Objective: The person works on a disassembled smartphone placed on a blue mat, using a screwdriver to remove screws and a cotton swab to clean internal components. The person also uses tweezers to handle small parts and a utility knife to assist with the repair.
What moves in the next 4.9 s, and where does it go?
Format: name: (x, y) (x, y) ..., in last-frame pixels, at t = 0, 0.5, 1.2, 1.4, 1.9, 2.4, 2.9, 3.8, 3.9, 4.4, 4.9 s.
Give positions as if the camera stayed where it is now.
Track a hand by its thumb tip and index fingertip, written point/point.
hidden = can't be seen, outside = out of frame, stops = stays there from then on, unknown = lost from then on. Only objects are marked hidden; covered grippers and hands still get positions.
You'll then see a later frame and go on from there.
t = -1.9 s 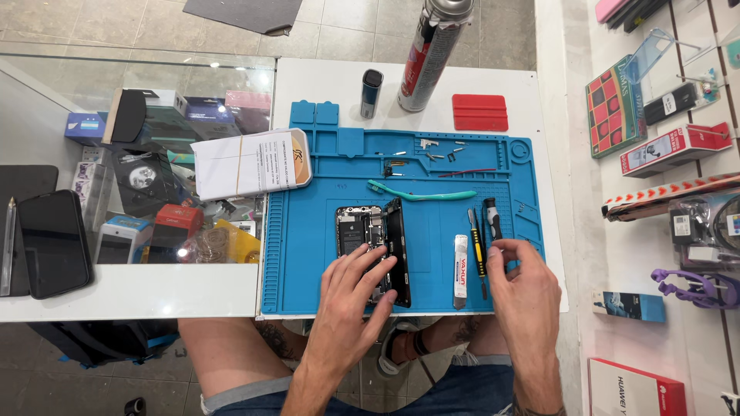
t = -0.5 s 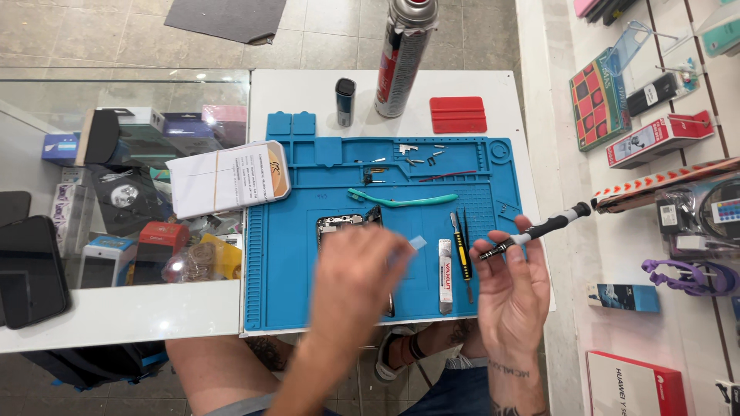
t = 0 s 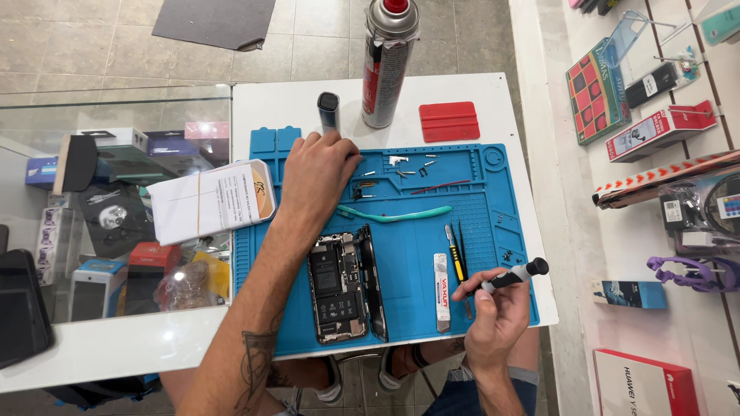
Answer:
small silver screwdriver bit: (368, 173) (373, 179) (385, 190) (380, 215) hidden hidden hidden (365, 170) stops
small silver screwdriver bit: (408, 172) (408, 172) (408, 172) (408, 172) (408, 172) hidden hidden (390, 233) (391, 238) (392, 249) (392, 257)
left hand: (362, 158)/(354, 154) (376, 176)/(365, 159) (384, 178)/(387, 183) (375, 205)/(377, 207) (365, 162)/(362, 161) (404, 159)/(407, 161) (409, 158)/(408, 163) (390, 230)/(395, 232) (391, 237)/(397, 239) (389, 248)/(396, 249) (390, 257)/(395, 261)

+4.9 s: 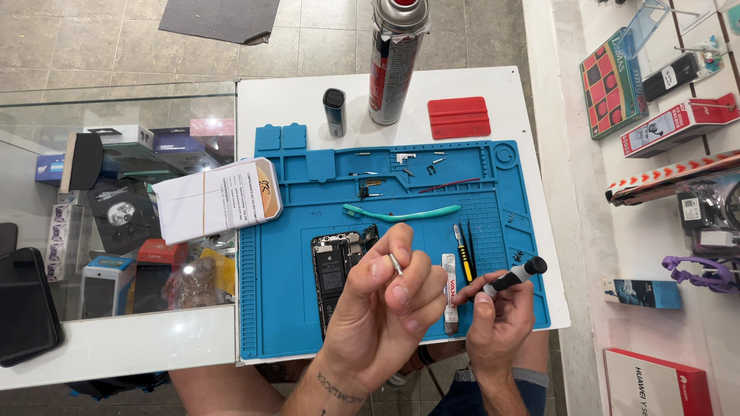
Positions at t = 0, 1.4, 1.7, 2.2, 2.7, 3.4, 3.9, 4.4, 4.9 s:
small silver screwdriver bit: (408, 171) hidden (437, 166) (428, 253) (434, 272) (437, 291) (436, 298) (416, 172) hidden
left hand: (393, 264)/(398, 268) (407, 166)/(404, 165) (431, 163)/(428, 169) (423, 246)/(427, 248) (430, 264)/(433, 267) (434, 284)/(436, 285) (433, 289)/(434, 293) (409, 171)/(411, 173) (308, 207)/(314, 194)

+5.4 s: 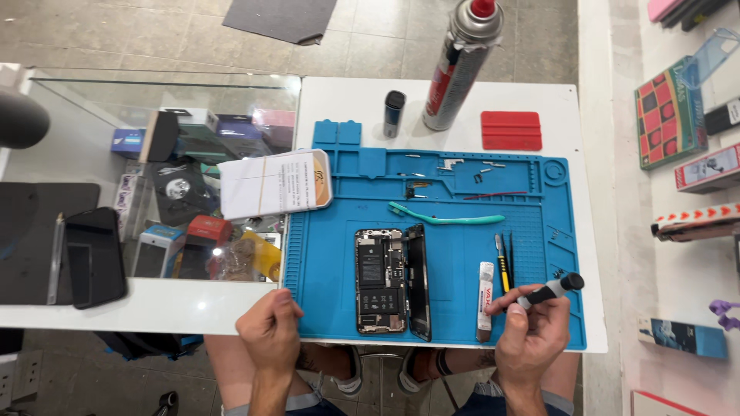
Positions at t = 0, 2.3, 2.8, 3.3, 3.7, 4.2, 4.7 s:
black and grey precision screwdriver: (543, 294) (566, 305) (546, 300) (540, 299) (539, 307) (530, 308) (533, 301)
small silver screwdriver bit: (421, 196) (421, 196) (421, 196) (421, 196) (436, 210) (461, 235) (501, 272)
right hand: (517, 304)/(524, 293) (533, 308)/(546, 300) (514, 303)/(529, 296) (517, 297)/(531, 295) (519, 309)/(529, 299) (515, 317)/(523, 303) (513, 310)/(521, 297)

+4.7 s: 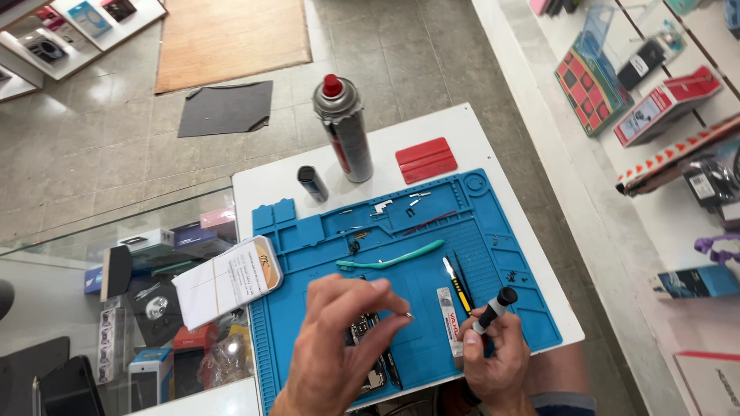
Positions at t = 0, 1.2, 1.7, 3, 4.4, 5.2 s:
black and grey precision screwdriver: (488, 315) (541, 397) (490, 408) (452, 351) (395, 333) (380, 342)
small silver screwdriver bit: (408, 315) (395, 372) (405, 393) (384, 359) hidden hidden
left hand: (407, 321)/(381, 282) (390, 376)/(388, 369) (406, 388)/(408, 385) (350, 358)/(337, 337) (328, 364)/(342, 355) (327, 367)/(342, 364)
right hand: (472, 331)/(477, 315) outside/(474, 363) (457, 415)/(436, 396) (469, 362)/(466, 340) (401, 342)/(402, 330) (385, 354)/(386, 339)

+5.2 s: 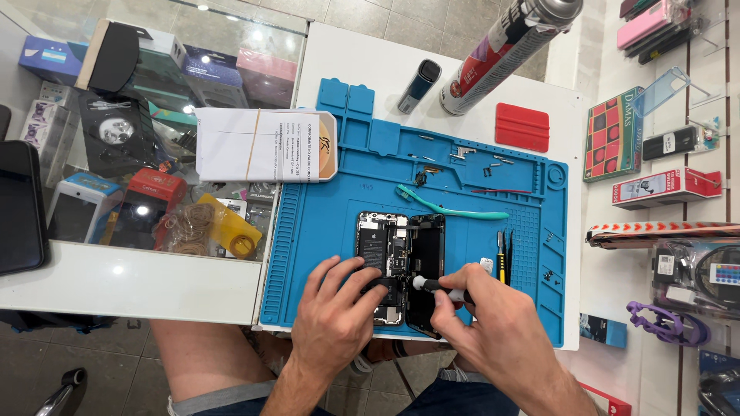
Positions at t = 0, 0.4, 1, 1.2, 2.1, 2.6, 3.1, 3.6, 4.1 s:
black and grey precision screwdriver: (437, 287) (439, 286) (437, 285) (437, 285) (414, 284) (408, 281) (412, 281) (415, 284) (421, 285)
right hand: (439, 300)/(445, 286) (441, 297)/(449, 285) (440, 296)/(447, 285) (440, 296)/(448, 285) (417, 301)/(415, 286) (405, 298)/(419, 289) (420, 297)/(415, 288) (421, 297)/(420, 289) (422, 297)/(425, 285)

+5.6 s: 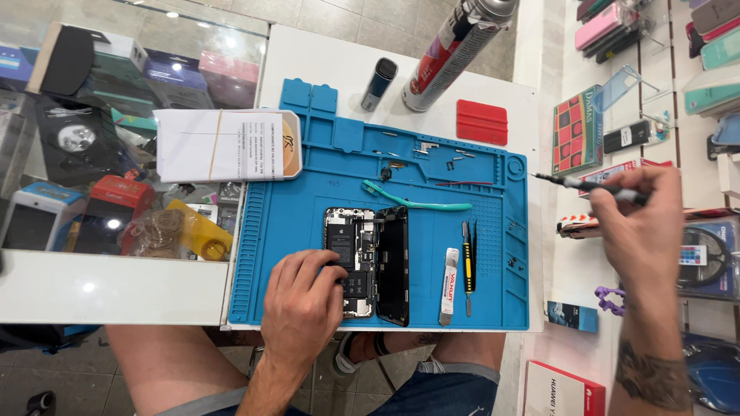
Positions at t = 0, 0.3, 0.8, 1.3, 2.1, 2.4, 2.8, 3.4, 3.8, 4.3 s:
black and grey precision screwdriver: (597, 188) (579, 173) (578, 176) (491, 234) (482, 273) (488, 277) (423, 282) (423, 268) (422, 276) (422, 276)
black tweezers: (474, 251) (474, 251) (474, 251) (474, 251) (474, 251) (474, 251) (474, 251) (474, 251) (471, 241) (493, 235)
small silver screwdriver bit: (533, 174) (523, 164) (514, 158) (411, 219) (420, 247) (422, 240) (370, 267) (422, 224) stops
left hand: (328, 277)/(340, 278) (328, 276)/(340, 277) (330, 277)/(340, 276) (351, 272)/(353, 258) (348, 270)/(351, 258) (355, 271)/(349, 259) (338, 271)/(342, 264) stops
right hand: (602, 194)/(628, 183) (588, 179)/(608, 168) (594, 170)/(609, 173) (512, 239)/(523, 230) (496, 281)/(503, 276) (501, 290)/(508, 280) (432, 296)/(442, 286) (429, 292)/(440, 292) (470, 258)/(479, 240) (491, 255)/(505, 259)

